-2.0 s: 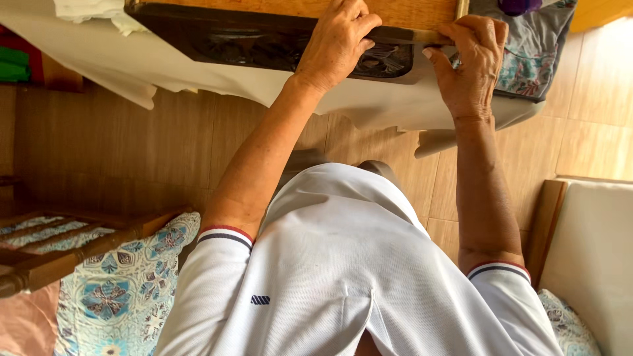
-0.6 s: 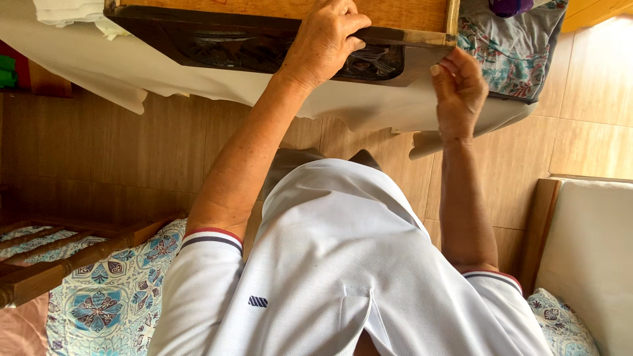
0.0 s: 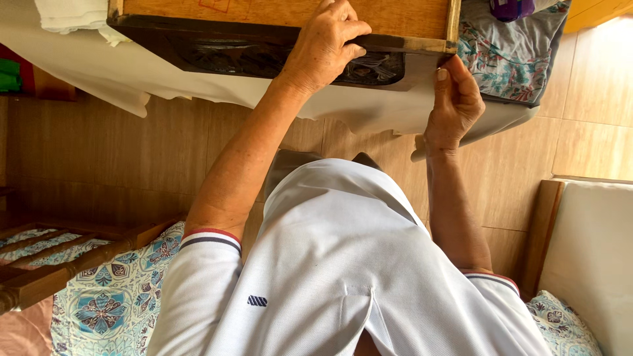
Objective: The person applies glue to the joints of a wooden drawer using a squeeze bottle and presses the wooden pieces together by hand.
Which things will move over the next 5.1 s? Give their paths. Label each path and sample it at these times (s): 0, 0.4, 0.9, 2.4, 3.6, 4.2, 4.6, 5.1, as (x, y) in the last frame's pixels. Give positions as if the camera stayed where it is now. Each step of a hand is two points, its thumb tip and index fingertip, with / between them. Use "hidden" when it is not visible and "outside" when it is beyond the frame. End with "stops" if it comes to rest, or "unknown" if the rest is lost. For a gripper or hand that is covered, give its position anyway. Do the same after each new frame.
left hand: (365, 53)/(368, 33) (362, 53)/(362, 26) (393, 89)/(399, 63) (377, 52)/(367, 35) (375, 54)/(369, 36) (373, 54)/(370, 31) (377, 79)/(378, 75) (378, 58)/(380, 58)
right hand: (440, 72)/(451, 58) (416, 71)/(449, 51) (427, 73)/(450, 53) (408, 77)/(409, 58) (429, 63)/(448, 39) (425, 63)/(435, 41) (426, 61)/(436, 43) (433, 64)/(437, 41)

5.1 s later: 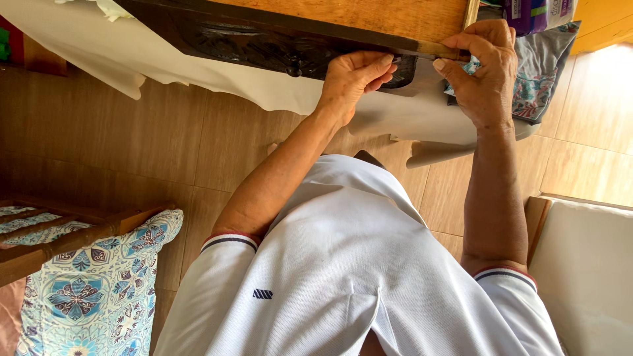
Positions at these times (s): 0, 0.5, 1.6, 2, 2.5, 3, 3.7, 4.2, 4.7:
left hand: (388, 61)/(390, 61) (392, 68)/(392, 66) (412, 67)/(425, 43) (397, 64)/(412, 41) (382, 57)/(391, 34) (374, 58)/(379, 39) (370, 57)/(375, 37) (347, 43)/(352, 26) (344, 46)/(351, 27)
right hand: (443, 73)/(450, 49) (439, 71)/(450, 49) (437, 89)/(458, 64) (438, 89)/(458, 64) (423, 84)/(482, 51) (409, 64)/(428, 46) (406, 64)/(423, 47) (395, 64)/(420, 47) (412, 65)/(430, 45)

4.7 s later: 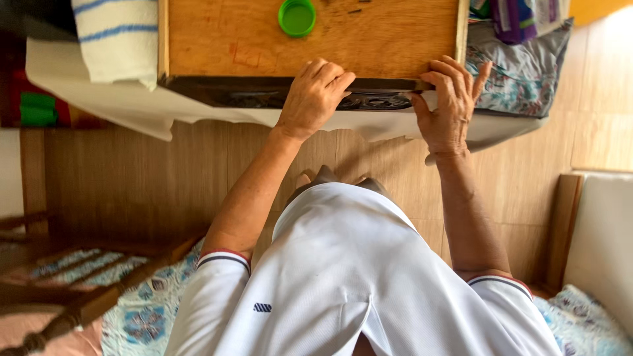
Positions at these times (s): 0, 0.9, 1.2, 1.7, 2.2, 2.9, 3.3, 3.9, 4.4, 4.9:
left hand: (351, 92)/(355, 78) (368, 98)/(371, 80) (388, 114)/(380, 108) (403, 102)/(408, 100) (409, 102)/(408, 101) (403, 112)/(405, 97) (404, 111)/(406, 96) stops
right hand: (414, 93)/(427, 77) (410, 95)/(418, 82) (407, 93)/(419, 83) (427, 101)/(425, 78) (429, 94)/(432, 79) (429, 91)/(434, 77) (430, 89)/(434, 76) (430, 93)/(435, 78) (431, 92)/(434, 80) (441, 97)/(450, 84)

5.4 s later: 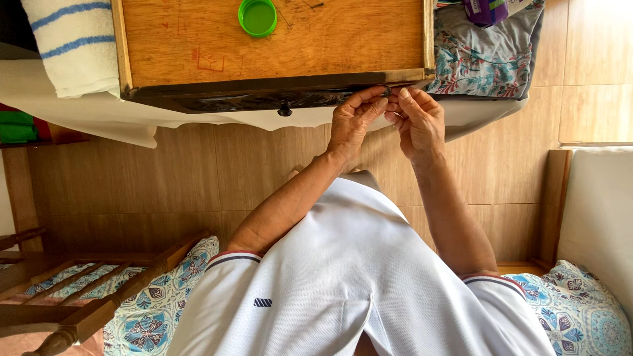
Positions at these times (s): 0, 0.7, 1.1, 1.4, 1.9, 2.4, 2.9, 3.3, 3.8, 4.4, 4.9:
left hand: (382, 102)/(383, 89) (383, 96)/(384, 88) (384, 98)/(383, 90) (384, 100)/(384, 89) (385, 98)/(384, 89) (386, 98)/(384, 88) (385, 98)/(383, 87) (384, 103)/(382, 86) (301, 141)/(303, 131) (187, 135)/(190, 129) (137, 133)/(141, 125)
right hand: (404, 91)/(397, 90) (406, 89)/(399, 90) (406, 90)/(400, 92) (407, 90)/(401, 92) (417, 109)/(412, 107) (424, 102)/(420, 98) (423, 107)/(420, 103) (420, 108)/(417, 102) (356, 118)/(352, 115) (253, 109)/(246, 100) outside

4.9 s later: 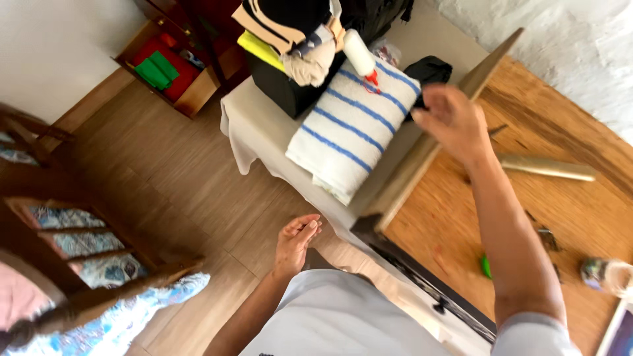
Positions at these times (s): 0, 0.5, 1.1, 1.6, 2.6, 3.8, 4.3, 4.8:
white glue squeeze bottle with red nozzle: (359, 54) (363, 49) (485, 126) (506, 212) outside outside outside outside
left hand: (314, 224)/(318, 217) (285, 173)/(291, 170) (382, 114)/(380, 88) (381, 113)/(377, 92) outside/(452, 349) outside outside outside
right hand: (418, 115)/(428, 93) (355, 75)/(371, 59) (468, 150)/(480, 145) (493, 235)/(503, 217) outside outside outside outside

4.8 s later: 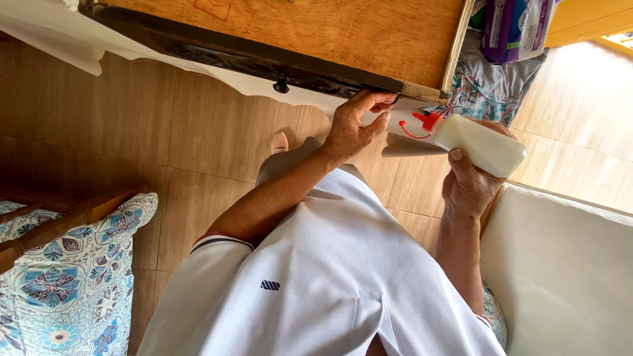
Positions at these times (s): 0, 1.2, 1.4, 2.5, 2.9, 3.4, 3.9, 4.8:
white glue squeeze bottle with red nozzle: (477, 144) (475, 142) (469, 134) (466, 124) (467, 122) (469, 120) (472, 116) (475, 115)
right hand: (455, 150)/(486, 125) (455, 147)/(488, 124) (447, 136)/(481, 116) (444, 123)/(474, 110) (446, 121)/(477, 110) (449, 119)/(479, 108) (452, 114)/(479, 100) (456, 112)/(487, 105)

